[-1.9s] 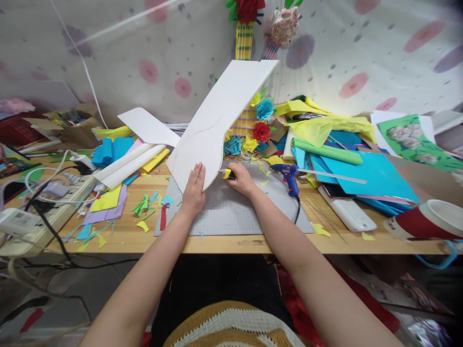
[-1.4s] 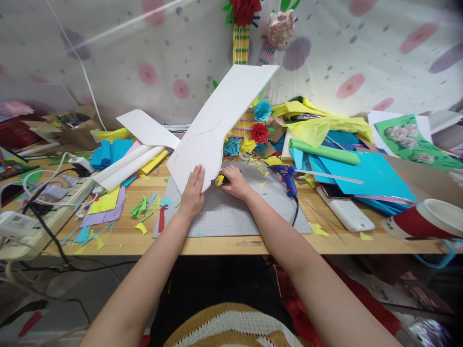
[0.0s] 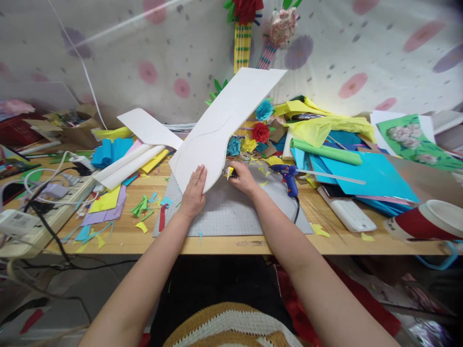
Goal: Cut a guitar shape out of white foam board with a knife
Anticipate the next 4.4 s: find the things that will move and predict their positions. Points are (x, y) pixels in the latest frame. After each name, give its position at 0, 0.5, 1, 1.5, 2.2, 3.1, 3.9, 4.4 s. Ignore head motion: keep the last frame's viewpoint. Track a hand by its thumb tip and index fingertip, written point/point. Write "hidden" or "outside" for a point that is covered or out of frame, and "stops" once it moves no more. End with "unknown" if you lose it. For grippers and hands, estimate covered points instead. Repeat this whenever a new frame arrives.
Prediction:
white foam board with guitar outline: (218, 126) (219, 127) (220, 128) (221, 130) (221, 131) (213, 128) (190, 126) (172, 168)
left hand: (200, 190)/(207, 169) (200, 191)/(208, 170) (201, 191)/(209, 170) (201, 191)/(210, 170) (201, 190)/(210, 170) (199, 186)/(207, 169) (202, 161)/(207, 148) (209, 155)/(207, 160)

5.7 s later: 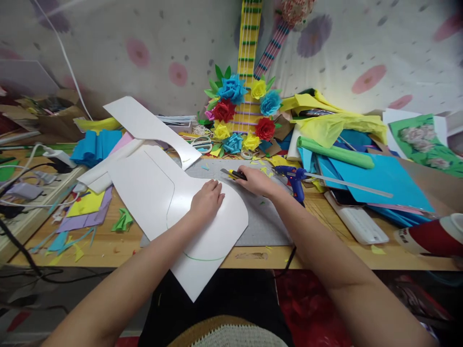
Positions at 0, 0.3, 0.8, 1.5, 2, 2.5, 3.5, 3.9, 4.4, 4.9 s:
yellow and black utility knife: (238, 174) (229, 177) (224, 175) (225, 176) (228, 176) (232, 177) (229, 178) (231, 178) (233, 179) (243, 186)
right hand: (237, 180)/(237, 174) (229, 181)/(226, 175) (225, 179)/(217, 175) (227, 178)/(218, 173) (230, 178)/(220, 173) (235, 180)/(225, 174) (232, 182)/(223, 176) (233, 183)/(225, 176) (237, 184)/(227, 176) (246, 190)/(237, 180)

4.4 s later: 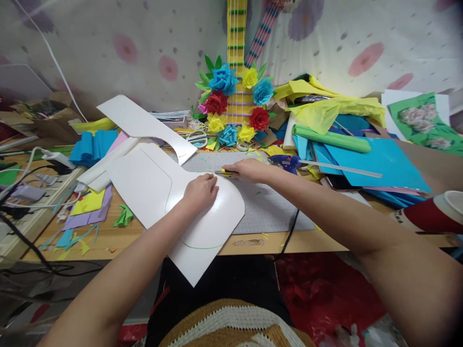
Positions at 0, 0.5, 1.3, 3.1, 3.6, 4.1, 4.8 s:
white foam board with guitar outline: (173, 195) (173, 195) (171, 184) hidden (89, 163) (154, 181) (166, 172)
yellow and black utility knife: (229, 172) (238, 177) (249, 168) (241, 173) (245, 170) (260, 158) (253, 170)
left hand: (217, 186)/(217, 181) (217, 187)/(217, 180) (211, 170)/(208, 161) unknown
right hand: (232, 175)/(222, 169) (241, 181)/(232, 172) (251, 174)/(250, 163) (229, 168)/(229, 169) (234, 165)/(234, 166) (248, 149)/(249, 146) (244, 169)/(246, 161)

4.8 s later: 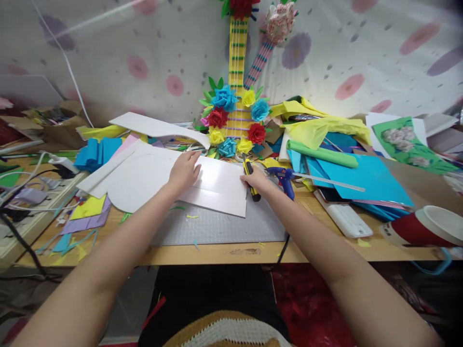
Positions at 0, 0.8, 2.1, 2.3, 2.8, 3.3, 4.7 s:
white foam board with guitar outline: (168, 179) (176, 187) (188, 191) (189, 192) (187, 198) stops
yellow and black utility knife: (251, 180) (247, 173) (239, 157) (238, 159) (203, 174) (190, 179) (186, 176)
left hand: (200, 165)/(200, 152) (203, 193)/(189, 179) (199, 197)/(185, 182) (203, 199)/(189, 184) (183, 188)/(175, 178) (183, 188)/(169, 172) (183, 188)/(170, 173)
right hand: (242, 179)/(244, 172) (242, 180)/(246, 171) (235, 163)/(240, 156) (233, 162)/(239, 157) (200, 181)/(202, 178) (189, 183)/(188, 178) (188, 180)/(187, 177)

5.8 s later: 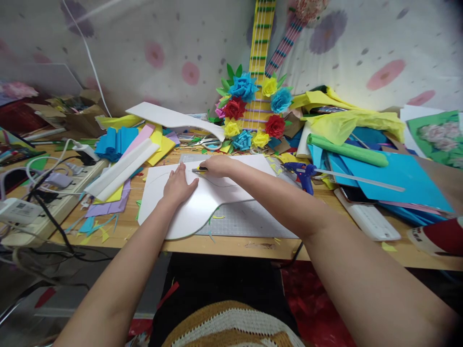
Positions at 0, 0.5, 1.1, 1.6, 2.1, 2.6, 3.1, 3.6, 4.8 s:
yellow and black utility knife: (203, 170) (204, 171) (206, 173) (206, 174) (204, 170) (204, 172) (205, 174) (207, 175) (213, 179)
right hand: (206, 173)/(202, 171) (205, 175)/(205, 173) (208, 176)/(207, 174) (209, 177)/(209, 176) (207, 172)/(207, 172) (209, 176)/(207, 175) (212, 178)/(210, 177) (215, 180)/(213, 180) (220, 186)/(219, 185)

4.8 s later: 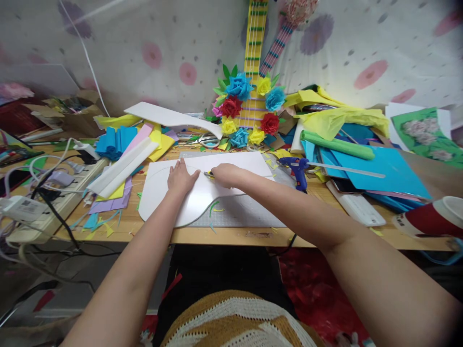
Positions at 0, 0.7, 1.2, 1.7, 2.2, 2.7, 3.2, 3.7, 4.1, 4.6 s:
yellow and black utility knife: (212, 174) (217, 177) (220, 178) (223, 178) (227, 178) (230, 174) (234, 174) (241, 165) (247, 166) (241, 166)
right hand: (219, 181)/(218, 180) (222, 184)/(224, 184) (225, 184)/(228, 186) (228, 183)/(231, 184) (232, 185)/(234, 183) (236, 179)/(232, 178) (240, 178)/(232, 178) (240, 172)/(240, 168) (244, 173)/(247, 169) (234, 171)/(234, 162)

